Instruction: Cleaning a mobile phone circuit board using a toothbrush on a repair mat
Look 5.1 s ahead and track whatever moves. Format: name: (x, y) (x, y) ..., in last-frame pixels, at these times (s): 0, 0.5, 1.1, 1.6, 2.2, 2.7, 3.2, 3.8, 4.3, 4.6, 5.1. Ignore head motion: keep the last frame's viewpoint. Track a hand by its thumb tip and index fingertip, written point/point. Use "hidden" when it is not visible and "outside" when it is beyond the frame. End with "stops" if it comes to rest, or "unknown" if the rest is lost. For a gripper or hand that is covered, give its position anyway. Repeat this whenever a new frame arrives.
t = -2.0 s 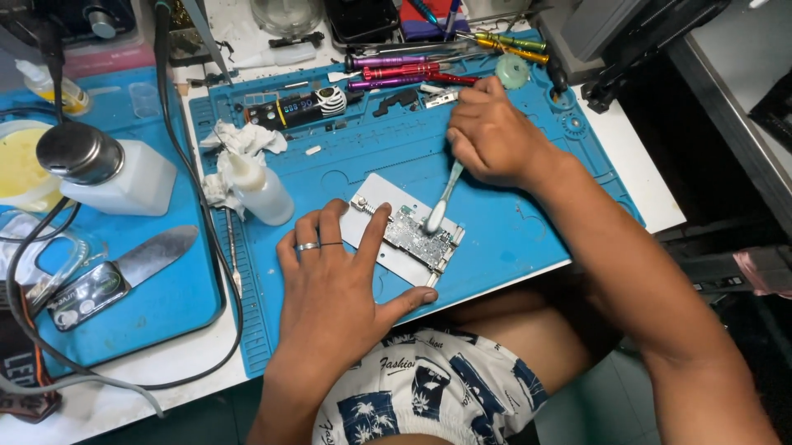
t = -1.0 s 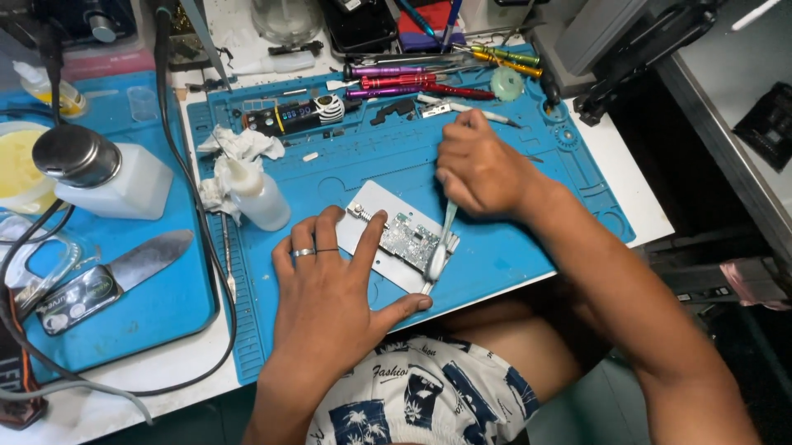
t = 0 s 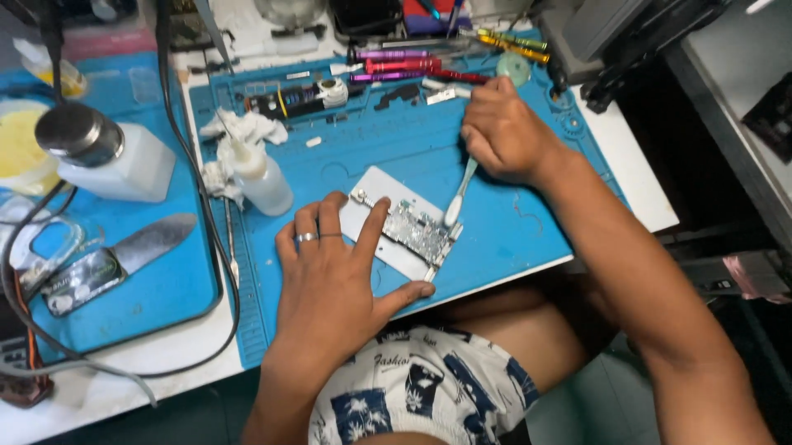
pale green and white toothbrush: (468, 176) (451, 183) (441, 171) (428, 192) (407, 191) (420, 168) (411, 180) (410, 202) (442, 174) (446, 177) (451, 184)
right hand: (465, 129)/(481, 145) (457, 133)/(469, 155) (442, 120)/(460, 136) (417, 146)/(432, 159) (394, 145)/(413, 156) (425, 116)/(437, 139) (417, 132)/(426, 154) (403, 152)/(421, 162) (445, 125)/(460, 145) (456, 125)/(465, 149) (455, 136)/(464, 155)

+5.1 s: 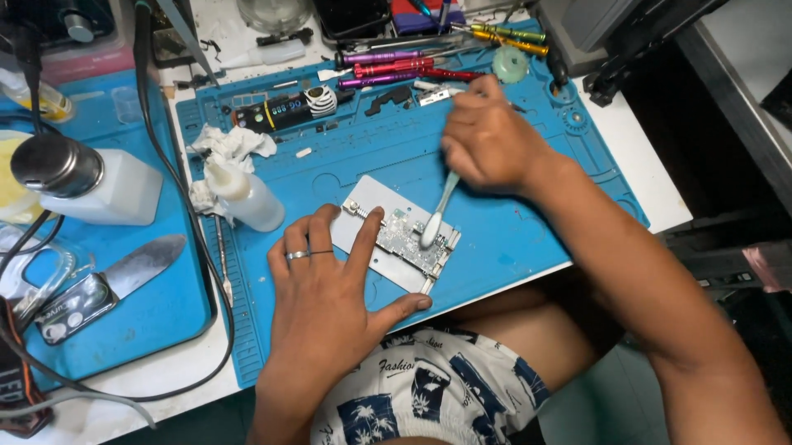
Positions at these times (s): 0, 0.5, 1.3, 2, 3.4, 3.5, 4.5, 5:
pale green and white toothbrush: (447, 192) (443, 224) (459, 196) (437, 215) (411, 203) (418, 166) (401, 213) (416, 176)
left hand: (427, 297)/(379, 216) (425, 297)/(379, 216) (425, 297)/(378, 215) (426, 298)/(378, 215) (426, 296)/(380, 207) (427, 299)/(376, 217) (430, 303)/(377, 234) (427, 302)/(378, 235)
right hand: (448, 142)/(459, 160) (426, 175)/(452, 183) (457, 148)/(474, 168) (431, 166)/(450, 183) (396, 158)/(422, 166) (419, 116)/(441, 139) (396, 164)/(414, 177) (414, 130)/(441, 145)

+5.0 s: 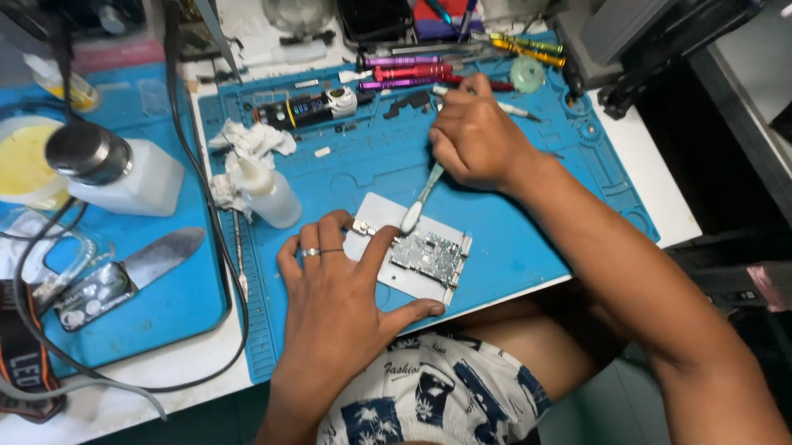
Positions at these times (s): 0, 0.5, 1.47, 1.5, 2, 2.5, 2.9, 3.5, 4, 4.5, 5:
pale green and white toothbrush: (432, 179) (415, 213) (431, 184) (423, 200) (417, 206) (435, 180) (426, 196) (435, 182) (414, 215) (433, 185) (423, 225)
right hand: (433, 134)/(458, 150) (417, 164)/(434, 174) (432, 144)/(448, 160) (429, 153)/(443, 168) (420, 157)/(428, 180) (441, 135)/(458, 151) (435, 149)/(437, 173) (442, 137)/(455, 156) (417, 167)/(431, 181) (441, 138)/(458, 157) (420, 176)/(435, 187)

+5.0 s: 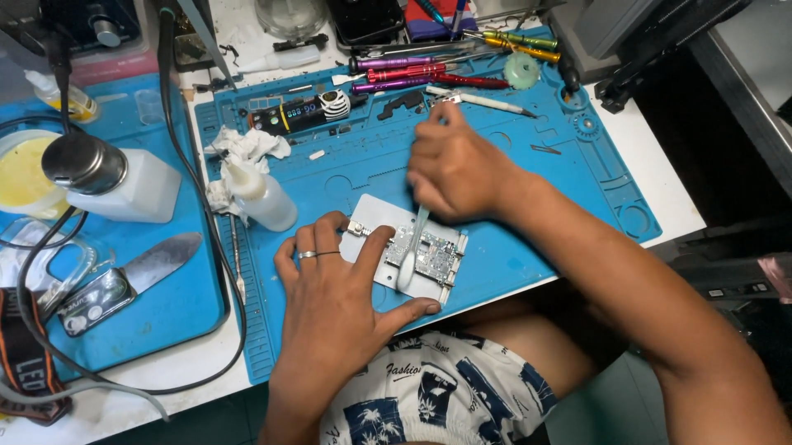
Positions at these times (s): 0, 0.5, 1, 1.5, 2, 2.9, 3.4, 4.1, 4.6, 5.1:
pale green and white toothbrush: (418, 225) (445, 192) (457, 205) (456, 219) (458, 197) (426, 234) (426, 180) (429, 181) (409, 224) (432, 178)
left hand: (434, 302)/(390, 237) (464, 322)/(409, 207) (463, 325)/(422, 203) (462, 326)/(405, 193) (460, 316)/(392, 193) (457, 318)/(388, 197) stops
right hand: (413, 176)/(431, 187) (443, 147)/(463, 159) (462, 156)/(470, 175) (459, 171)/(475, 187) (463, 149)/(476, 169) (419, 181)/(442, 189) (422, 133)/(446, 145) (439, 134)/(453, 155) (403, 176)/(422, 186) (437, 132)/(455, 147)

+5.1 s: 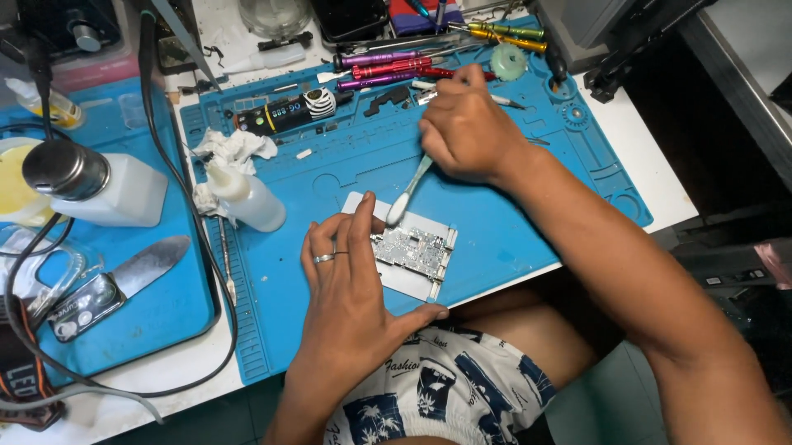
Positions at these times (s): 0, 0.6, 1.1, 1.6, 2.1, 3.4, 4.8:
pale green and white toothbrush: (420, 173) (403, 203) (414, 180) (393, 225) (419, 174) (426, 188) (436, 231)
left hand: (449, 310)/(370, 197) (450, 306)/(371, 194) (450, 309)/(370, 195) (448, 308)/(371, 198) (449, 309)/(369, 197) (449, 309)/(370, 196) (454, 315)/(398, 200)
right hand: (422, 126)/(442, 141) (402, 157)/(417, 170) (423, 130)/(437, 148) (385, 177)/(406, 182) (423, 127)/(445, 147) (424, 141)/(443, 152) (423, 180)/(441, 188)

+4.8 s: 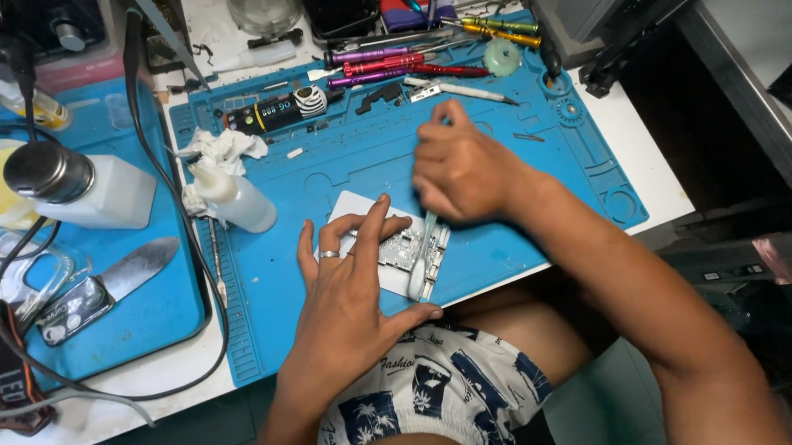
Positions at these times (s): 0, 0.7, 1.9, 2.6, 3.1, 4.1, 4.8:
pale green and white toothbrush: (428, 231) (436, 221) (430, 213) (402, 216) (399, 199) (405, 196) (412, 217)
left hand: (445, 316)/(388, 201) (445, 316)/(387, 199) (446, 309)/(379, 195) (444, 311)/(368, 194) (440, 311)/(362, 194) stops
right hand: (415, 180)/(434, 188) (429, 174)/(445, 187) (431, 166)/(445, 183) (397, 166)/(415, 178) (397, 149)/(417, 163) (409, 149)/(420, 168) (410, 168)/(429, 181)

